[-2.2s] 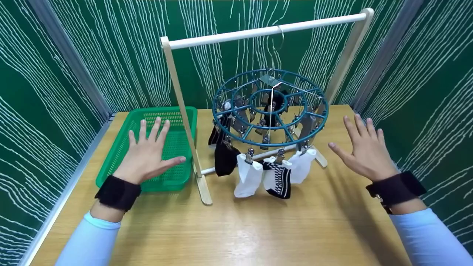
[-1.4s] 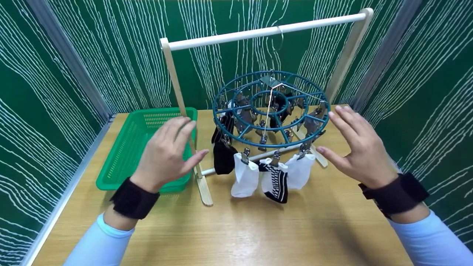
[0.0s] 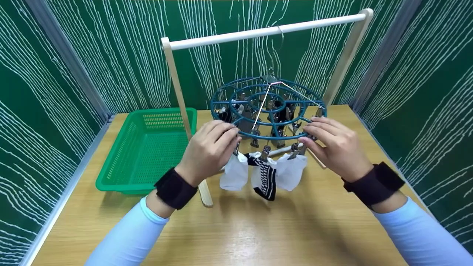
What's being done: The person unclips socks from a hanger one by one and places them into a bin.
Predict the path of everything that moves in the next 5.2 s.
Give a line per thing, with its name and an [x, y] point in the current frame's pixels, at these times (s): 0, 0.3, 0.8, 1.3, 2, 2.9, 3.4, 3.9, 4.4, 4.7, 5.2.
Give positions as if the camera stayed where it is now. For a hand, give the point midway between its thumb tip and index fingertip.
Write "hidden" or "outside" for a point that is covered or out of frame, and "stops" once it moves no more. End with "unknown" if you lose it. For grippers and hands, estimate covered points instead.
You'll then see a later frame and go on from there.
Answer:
black and white patterned sock: [265, 178] [265, 178] [265, 178] [265, 178] [265, 178] [273, 185] [270, 185] [262, 183] [262, 186] stops
left hand: [249, 134] [261, 148] [274, 148] [275, 151] [275, 155] [278, 158] [272, 161] [272, 177] [272, 178] [269, 180] [266, 181]
right hand: [311, 134] [310, 132] [309, 132] [308, 133] [308, 147] [277, 162] stops

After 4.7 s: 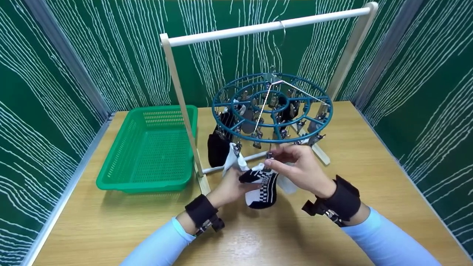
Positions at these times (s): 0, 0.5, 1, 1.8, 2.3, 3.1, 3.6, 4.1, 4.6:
black and white patterned sock: [262, 187] [259, 184] [252, 182] [228, 184] [191, 171] [161, 140] [163, 135] [163, 149] [175, 163]
left hand: [270, 178] [267, 179] [254, 178] [231, 168] [199, 153] [163, 126] [166, 120] [165, 133] [173, 153]
right hand: [277, 159] [278, 159] [280, 155] [282, 157] [282, 156] [283, 156] stops

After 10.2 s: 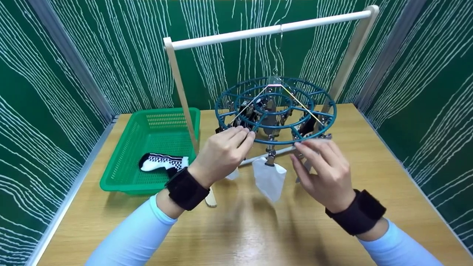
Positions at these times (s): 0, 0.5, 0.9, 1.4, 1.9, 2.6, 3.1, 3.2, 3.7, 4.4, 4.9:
white sock: [270, 180] [270, 180] [270, 180] [270, 180] [270, 180] [268, 178] [266, 178] [264, 177] [257, 181] [234, 183] [196, 177]
left hand: [260, 134] [259, 134] [258, 134] [257, 159] [267, 173] [278, 175] [274, 177] [271, 176] [261, 172] [245, 166] [208, 159]
right hand: [302, 149] [279, 157] [273, 153] [273, 152] [275, 153] [277, 151] [281, 148] [281, 148] [280, 149] stops

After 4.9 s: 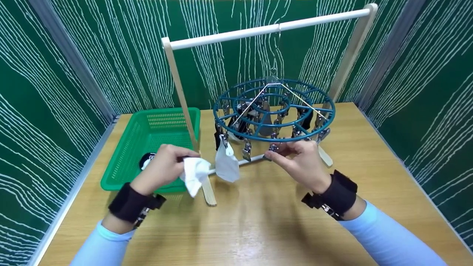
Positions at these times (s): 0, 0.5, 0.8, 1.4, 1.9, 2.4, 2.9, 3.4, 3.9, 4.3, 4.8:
white sock: [194, 174] [171, 153] [168, 145] [160, 149] [163, 169] [162, 170] [155, 164] stops
left hand: [207, 158] [179, 141] [178, 134] [166, 137] [173, 161] [178, 163] [183, 123] [180, 96] [217, 108] [251, 126] [255, 138]

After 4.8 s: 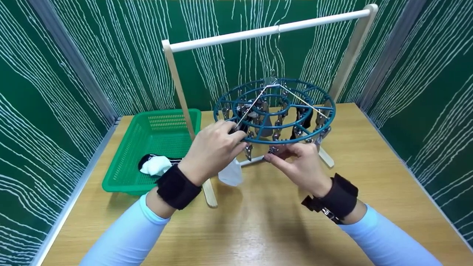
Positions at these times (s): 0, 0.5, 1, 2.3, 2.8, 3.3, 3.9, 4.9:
grey sock: hidden hidden [270, 175] [270, 175] [270, 175] [270, 175] [270, 175] [253, 170]
left hand: [256, 139] [250, 135] [241, 129] [257, 129] [264, 135] [254, 131] [249, 127] [249, 146]
right hand: [277, 152] [283, 155] [321, 131] [310, 136] [296, 138] [292, 156] [275, 151] [269, 150]

